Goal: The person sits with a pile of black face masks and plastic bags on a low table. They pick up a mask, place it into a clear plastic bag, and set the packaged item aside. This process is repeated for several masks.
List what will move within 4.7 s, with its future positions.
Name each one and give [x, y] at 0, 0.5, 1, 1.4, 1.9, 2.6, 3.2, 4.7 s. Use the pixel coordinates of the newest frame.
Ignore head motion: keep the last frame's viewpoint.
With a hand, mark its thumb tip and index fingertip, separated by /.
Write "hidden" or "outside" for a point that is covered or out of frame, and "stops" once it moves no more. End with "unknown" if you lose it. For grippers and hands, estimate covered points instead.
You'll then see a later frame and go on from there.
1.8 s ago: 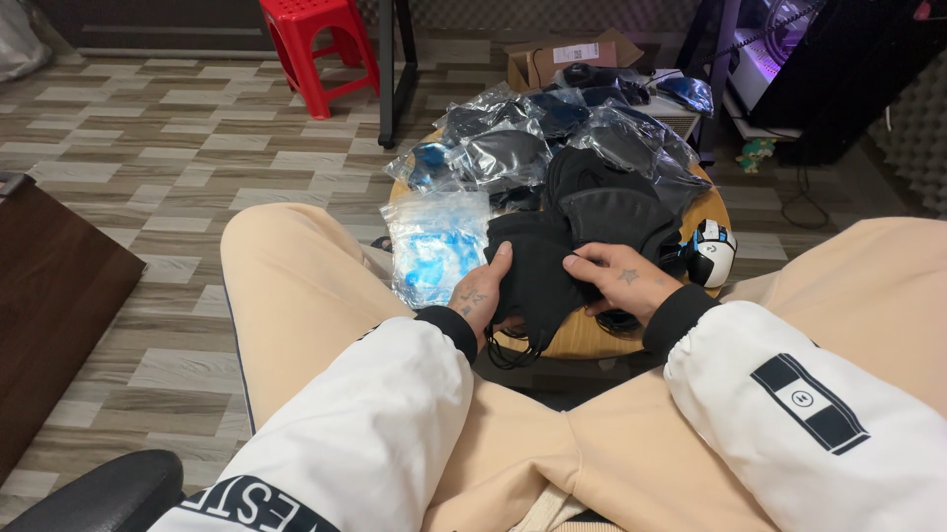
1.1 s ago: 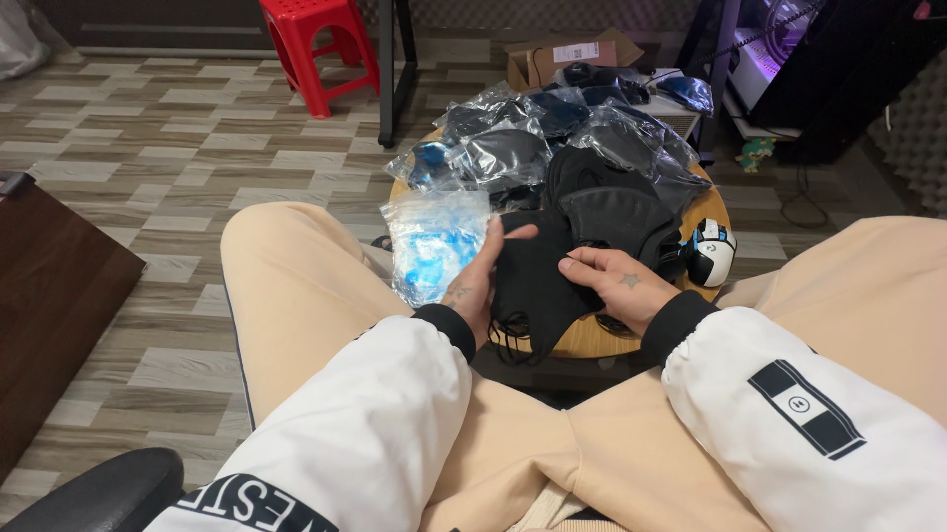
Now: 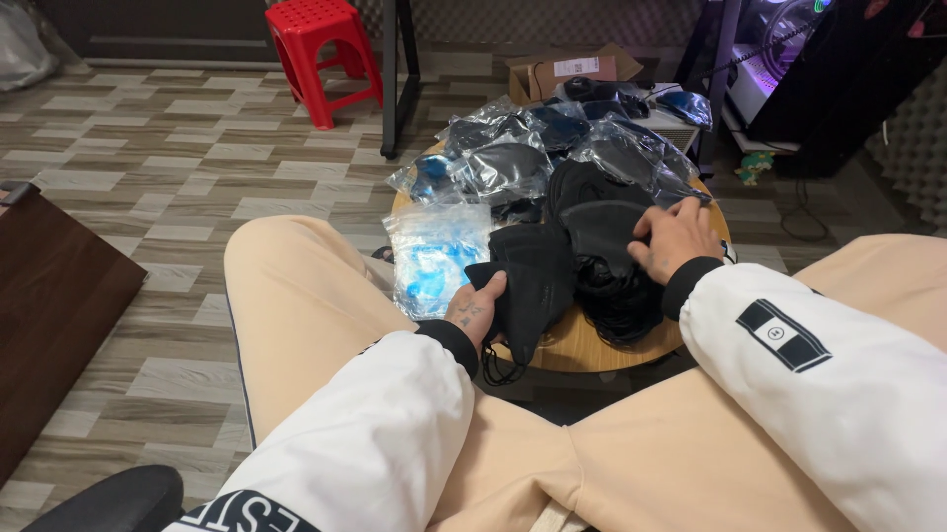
black face mask: [607, 229] [618, 231] [575, 266] [534, 281] hidden hidden hidden hidden
black face mask: hidden hidden hidden [615, 229] [615, 229] [615, 229] [602, 231] [559, 284]
left hand: [509, 267]/[494, 283] [499, 272]/[485, 286] [502, 264]/[487, 282] [504, 228]/[513, 267] [495, 228]/[522, 237] [535, 258]/[535, 273] [511, 269]/[496, 287] [508, 263]/[493, 281]
right hand: [635, 245]/[640, 236] [671, 213]/[671, 208] [620, 245]/[614, 238] [574, 276]/[581, 273] [570, 272]/[561, 281] [559, 269]/[553, 279] [619, 237]/[620, 235] [602, 260]/[594, 251]

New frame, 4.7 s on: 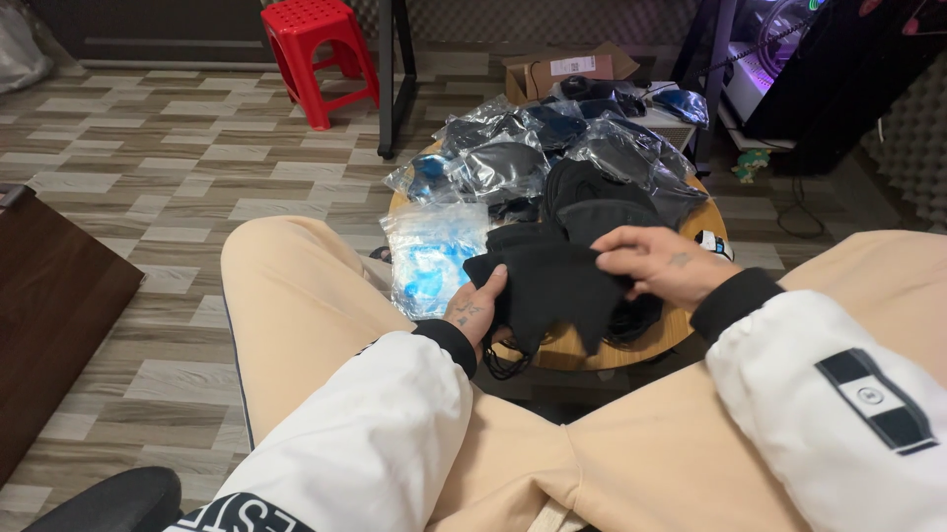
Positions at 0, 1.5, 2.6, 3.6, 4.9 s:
stack of black face masks: [515, 300] [535, 288] [527, 290] [526, 292] [533, 288]
left hand: [508, 263]/[492, 282] [483, 231]/[513, 227] [508, 255]/[496, 277] [493, 259]/[483, 276] [485, 229]/[520, 229]
right hand: [601, 260]/[593, 251] [567, 268]/[558, 281] [623, 246]/[621, 240] [652, 214]/[647, 202] [566, 270]/[558, 281]

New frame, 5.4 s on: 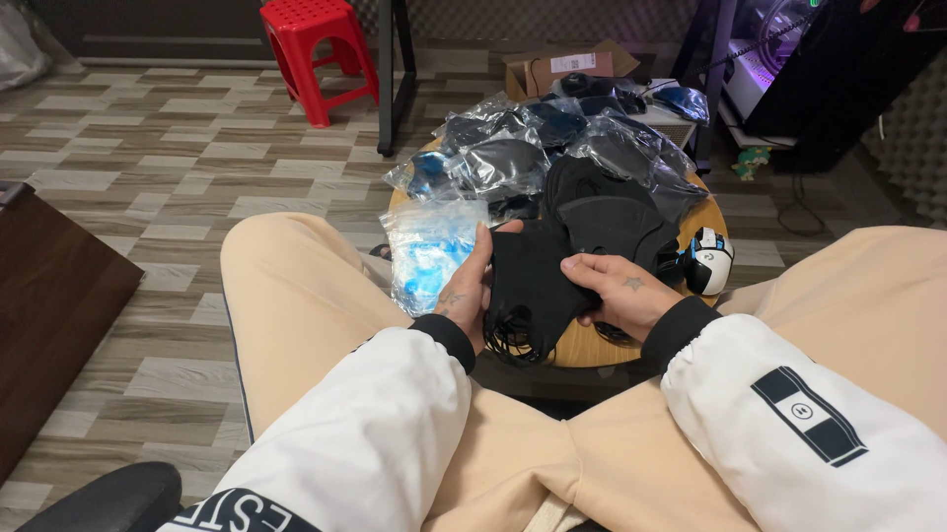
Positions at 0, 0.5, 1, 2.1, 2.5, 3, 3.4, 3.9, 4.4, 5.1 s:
black face mask: [611, 225] [611, 225] [611, 225] [620, 222] [536, 276] [534, 283] hidden hidden hidden hidden
left hand: [481, 222]/[522, 221] [527, 252]/[520, 271] [507, 255]/[497, 271] [491, 255]/[482, 269] [516, 248]/[513, 264] [528, 240]/[518, 270] [483, 228]/[511, 223] [529, 248]/[530, 264] [492, 263]/[485, 276] [493, 261]/[485, 275]
right hand: [561, 263]/[551, 279] [567, 258]/[561, 265] [616, 244]/[616, 238] [665, 200]/[664, 194] [580, 261]/[584, 256] [567, 266]/[572, 264] [568, 260]/[559, 278] [564, 257]/[561, 274] [622, 237]/[625, 231] [630, 233]/[629, 227]

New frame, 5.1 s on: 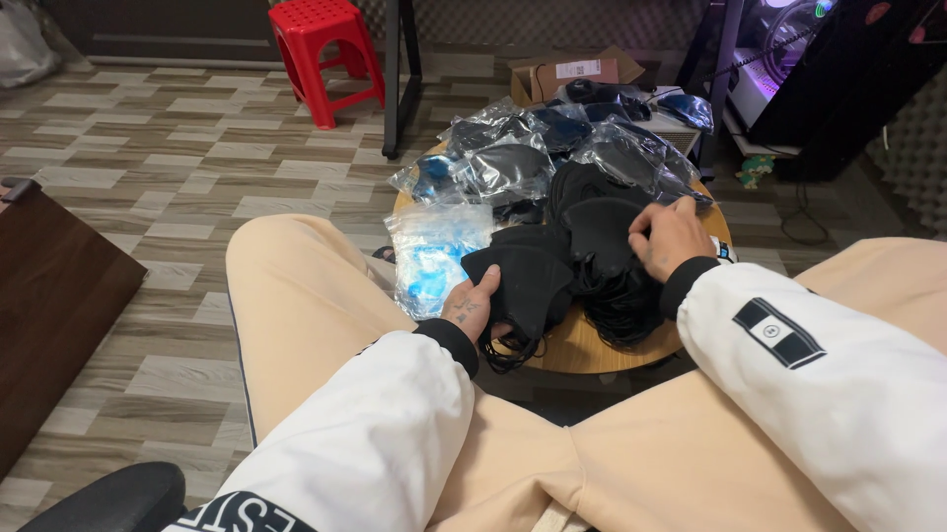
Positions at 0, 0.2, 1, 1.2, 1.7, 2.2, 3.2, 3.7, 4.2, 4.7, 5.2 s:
black face mask: [604, 232] [612, 233] [540, 284] [539, 286] hidden hidden hidden hidden hidden hidden hidden
black face mask: hidden hidden hidden [610, 229] [610, 229] [610, 229] [610, 229] [604, 234] [618, 236] [536, 285] [536, 287]
left hand: [497, 265]/[489, 279] [497, 261]/[485, 275] [531, 262]/[521, 274] [513, 237]/[520, 265] [524, 238]/[523, 266] [486, 230]/[523, 230] [504, 268]/[491, 279] [507, 266]/[493, 276] [492, 259]/[477, 269] [513, 251]/[504, 259] [524, 235]/[510, 260]
right hand: [633, 240]/[633, 234] [650, 226]/[650, 205] [585, 272]/[591, 270] [581, 273]/[587, 272] [571, 270]/[567, 282] [572, 262]/[562, 281] [613, 250]/[615, 246] [641, 238]/[640, 227] [664, 219]/[659, 213] [587, 279]/[580, 274] [582, 278]/[585, 271]

